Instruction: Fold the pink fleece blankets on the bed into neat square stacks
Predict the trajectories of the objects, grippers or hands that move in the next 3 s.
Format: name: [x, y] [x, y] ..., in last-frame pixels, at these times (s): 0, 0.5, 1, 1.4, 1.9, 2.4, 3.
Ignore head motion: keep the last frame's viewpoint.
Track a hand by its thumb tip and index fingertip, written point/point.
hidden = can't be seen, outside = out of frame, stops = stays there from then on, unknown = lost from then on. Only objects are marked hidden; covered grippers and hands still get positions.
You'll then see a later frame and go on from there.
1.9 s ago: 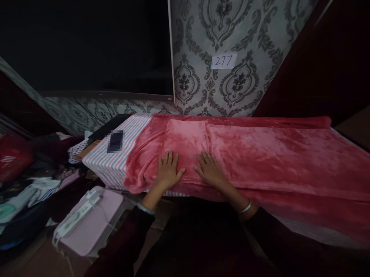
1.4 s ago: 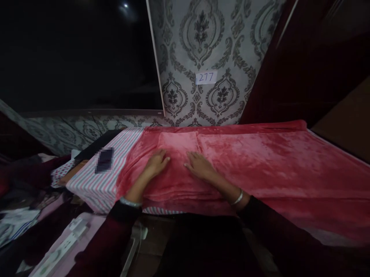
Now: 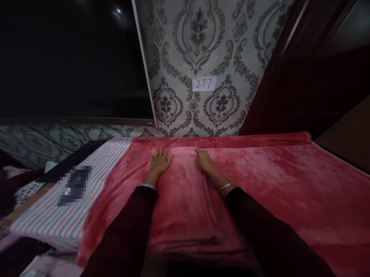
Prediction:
pink fleece blanket: [243, 189] [240, 188] [244, 190] [246, 187] [254, 199] [257, 200] [250, 200]
left hand: [171, 157]/[167, 150] [168, 155]/[164, 150] [164, 157]/[164, 151] [168, 175]/[167, 164] [170, 197]/[172, 182] [166, 233]/[178, 220] [167, 216]/[164, 193]
right hand: [196, 156]/[195, 148] [183, 159]/[189, 152] [176, 163]/[179, 153] [180, 182]/[183, 167] [181, 204]/[182, 186] [215, 229]/[196, 215] [171, 219]/[171, 195]

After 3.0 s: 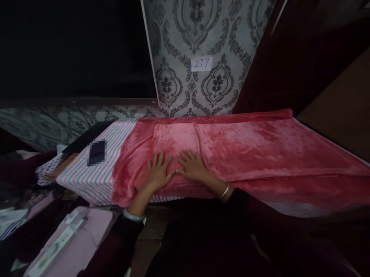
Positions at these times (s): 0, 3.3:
pink fleece blanket: [231, 152] [228, 140]
left hand: [172, 168]/[169, 154] [227, 151]/[227, 147]
right hand: [175, 168]/[174, 155] [364, 157]/outside

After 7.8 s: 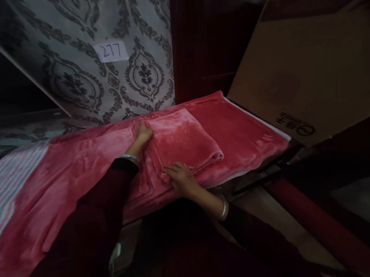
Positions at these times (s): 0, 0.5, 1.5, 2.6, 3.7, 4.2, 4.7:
right hand: [171, 177]/[160, 171] [213, 163]/[217, 148] [221, 156]/[217, 149] [220, 156]/[217, 148] [219, 158]/[216, 150] [223, 158]/[219, 147] [183, 138]/[182, 128]

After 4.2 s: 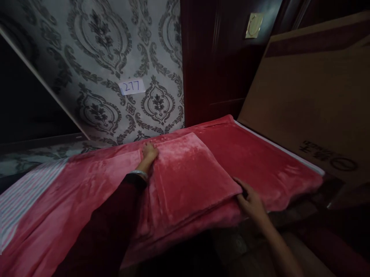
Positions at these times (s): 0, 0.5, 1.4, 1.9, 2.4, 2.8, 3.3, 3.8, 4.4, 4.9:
pink fleece blanket: [159, 185] [160, 184] [159, 193] [159, 192] [157, 185] [154, 181] [154, 187] stops
right hand: [240, 192]/[234, 178] [193, 165]/[192, 152] [185, 147]/[186, 142] [188, 148]/[190, 141] [212, 159]/[211, 154] [224, 176]/[225, 168] [218, 190]/[215, 176] [223, 201]/[218, 185] [223, 201]/[218, 186] [228, 173]/[227, 168]

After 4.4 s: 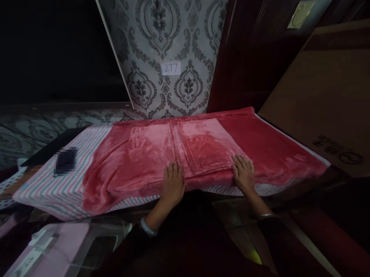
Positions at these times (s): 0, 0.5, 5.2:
pink fleece blanket: [179, 148] [179, 149] [185, 154]
right hand: [233, 166]/[230, 157] [240, 149]/[239, 147] [211, 153]/[213, 145]

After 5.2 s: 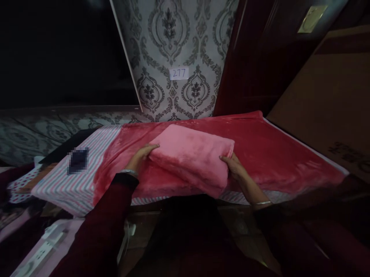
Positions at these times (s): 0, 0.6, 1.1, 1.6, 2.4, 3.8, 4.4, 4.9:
pink fleece blanket: [192, 156] [184, 154] [185, 153] [183, 153] stops
right hand: [219, 156]/[220, 148] [213, 144]/[213, 141] [218, 153]/[217, 146] [227, 167]/[226, 163] [222, 162]/[227, 166] [195, 149]/[194, 140] [187, 141]/[187, 135] [199, 136]/[201, 133]

